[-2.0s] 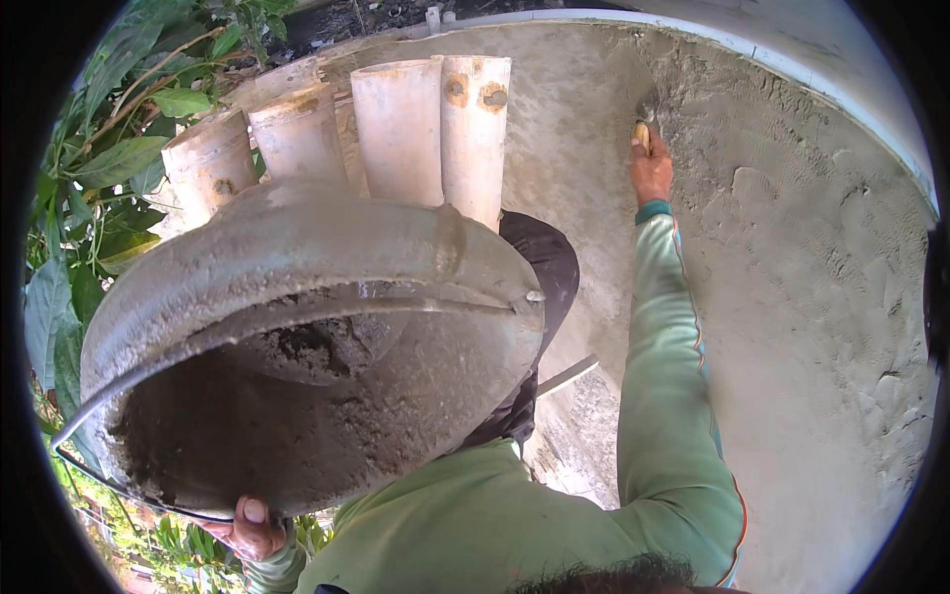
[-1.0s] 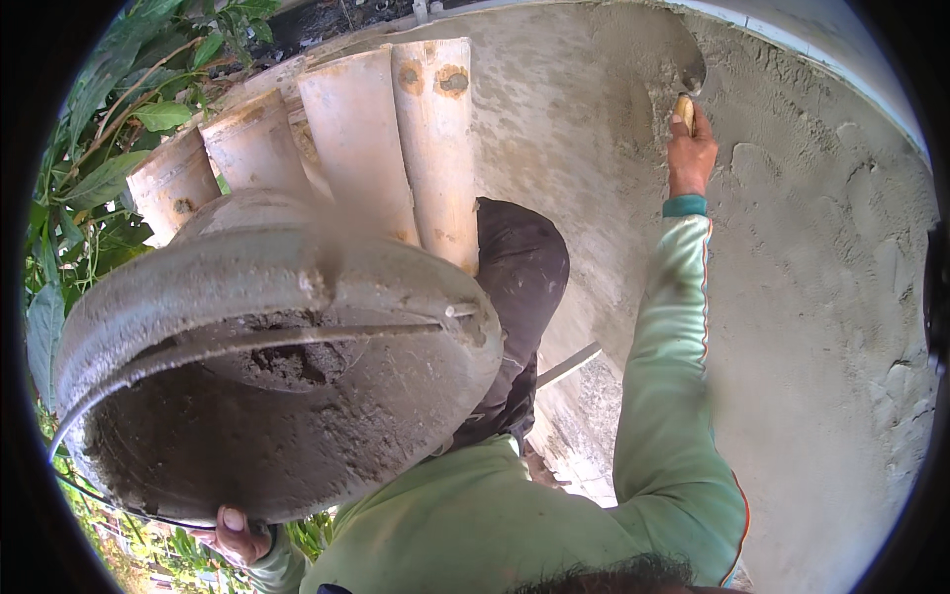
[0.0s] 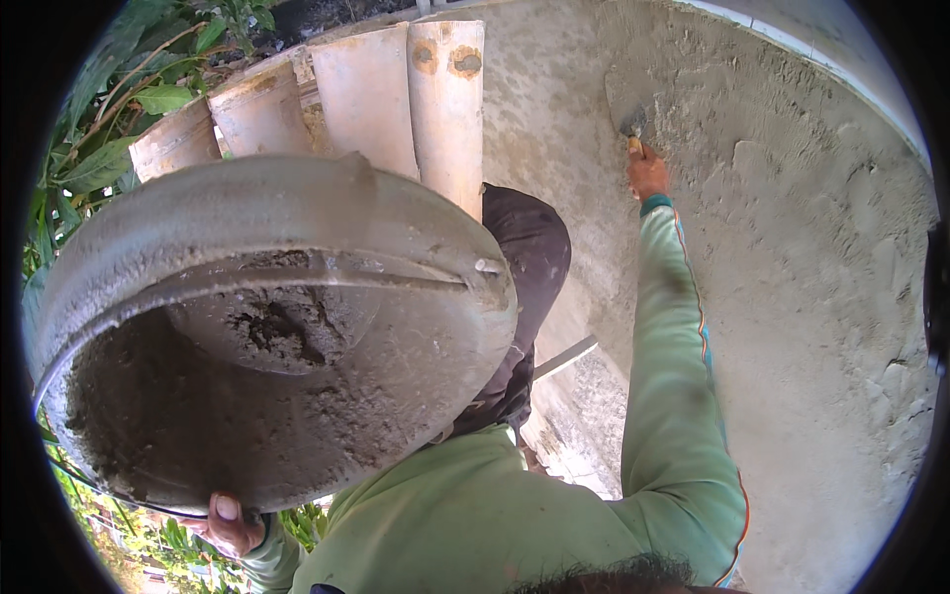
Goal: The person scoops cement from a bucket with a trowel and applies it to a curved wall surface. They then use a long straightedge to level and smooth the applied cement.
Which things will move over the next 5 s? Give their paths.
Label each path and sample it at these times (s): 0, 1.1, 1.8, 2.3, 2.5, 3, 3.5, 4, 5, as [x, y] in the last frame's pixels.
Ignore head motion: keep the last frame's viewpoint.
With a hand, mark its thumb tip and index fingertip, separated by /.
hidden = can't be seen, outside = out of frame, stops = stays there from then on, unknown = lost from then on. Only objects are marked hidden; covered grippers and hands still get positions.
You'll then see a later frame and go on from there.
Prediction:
grey cement bucket: [275, 336] [292, 353] [272, 314] [289, 334] [288, 332] [276, 359] [264, 284] [395, 380] [357, 353]
wooden-handled trowel: [632, 122] [614, 110] [669, 136] [690, 130] [633, 91] [620, 100] [636, 232] [477, 292] [486, 289]
left hand: [213, 488]/[201, 486] [221, 505]/[211, 503] [205, 482]/[197, 480] [216, 493]/[209, 490] [220, 493]/[212, 491] [218, 503]/[193, 504] [190, 457]/[130, 425] [355, 470]/[219, 415] [331, 472]/[178, 421]
right hand: [633, 150]/[637, 149] [617, 121]/[622, 138] [662, 171]/[674, 171] [669, 176]/[684, 169] [628, 124]/[639, 123] [622, 114]/[623, 130] [619, 278]/[621, 272] [508, 349]/[533, 325] [547, 352]/[576, 344]

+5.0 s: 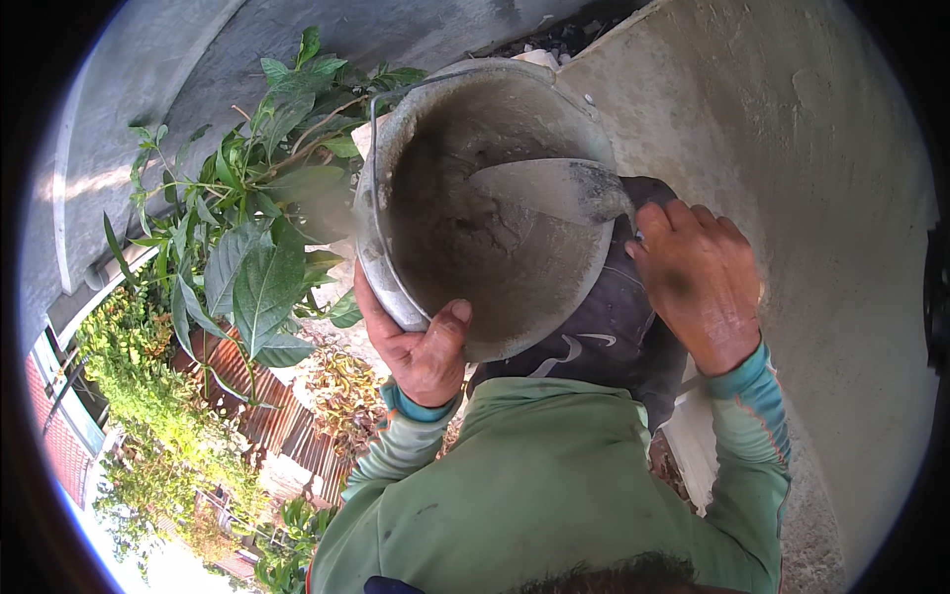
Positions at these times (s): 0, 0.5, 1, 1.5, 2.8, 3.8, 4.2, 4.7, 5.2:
grey cement bucket: [485, 211] [497, 221] [442, 225] [452, 238] [449, 294] [448, 228] [449, 242] [440, 233] [444, 229]
wooden-handled trowel: [579, 195] [529, 249] [674, 182] [677, 144] [722, 104] [746, 168] [474, 297] [505, 272] [505, 272]
left hand: [453, 304]/[361, 244] [475, 322]/[390, 253] [388, 326]/[324, 293] [391, 349]/[328, 332] [368, 400]/[332, 393] [373, 313]/[328, 280] [365, 290]/[329, 249] [358, 269]/[325, 227] [342, 310]/[235, 317]
right hand: [641, 250]/[660, 236] [586, 273]/[601, 254] [689, 231]/[701, 227] [697, 151]/[699, 162] [722, 117]/[729, 122] [733, 270]/[746, 236] [532, 368]/[521, 321] [621, 343]/[649, 289] [638, 324]/[648, 312]

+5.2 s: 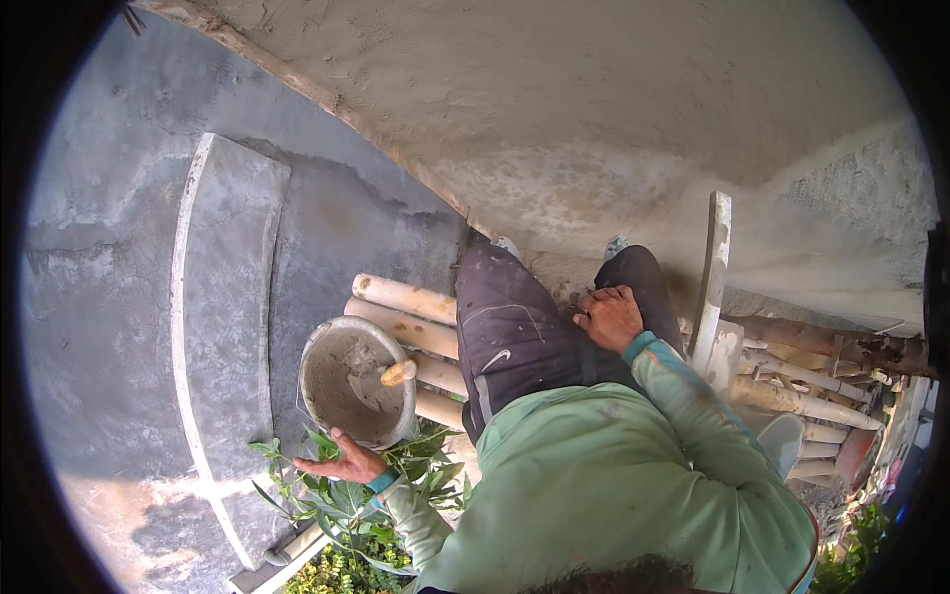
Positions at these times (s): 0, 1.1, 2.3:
long straightedge: [708, 297] [708, 297] [693, 349]
left hand: [332, 431]/[296, 451] [532, 265]/[539, 250] [572, 278]/[570, 258]
right hand: [580, 318]/[587, 301] [728, 393]/[734, 385] [723, 430]/[727, 396]

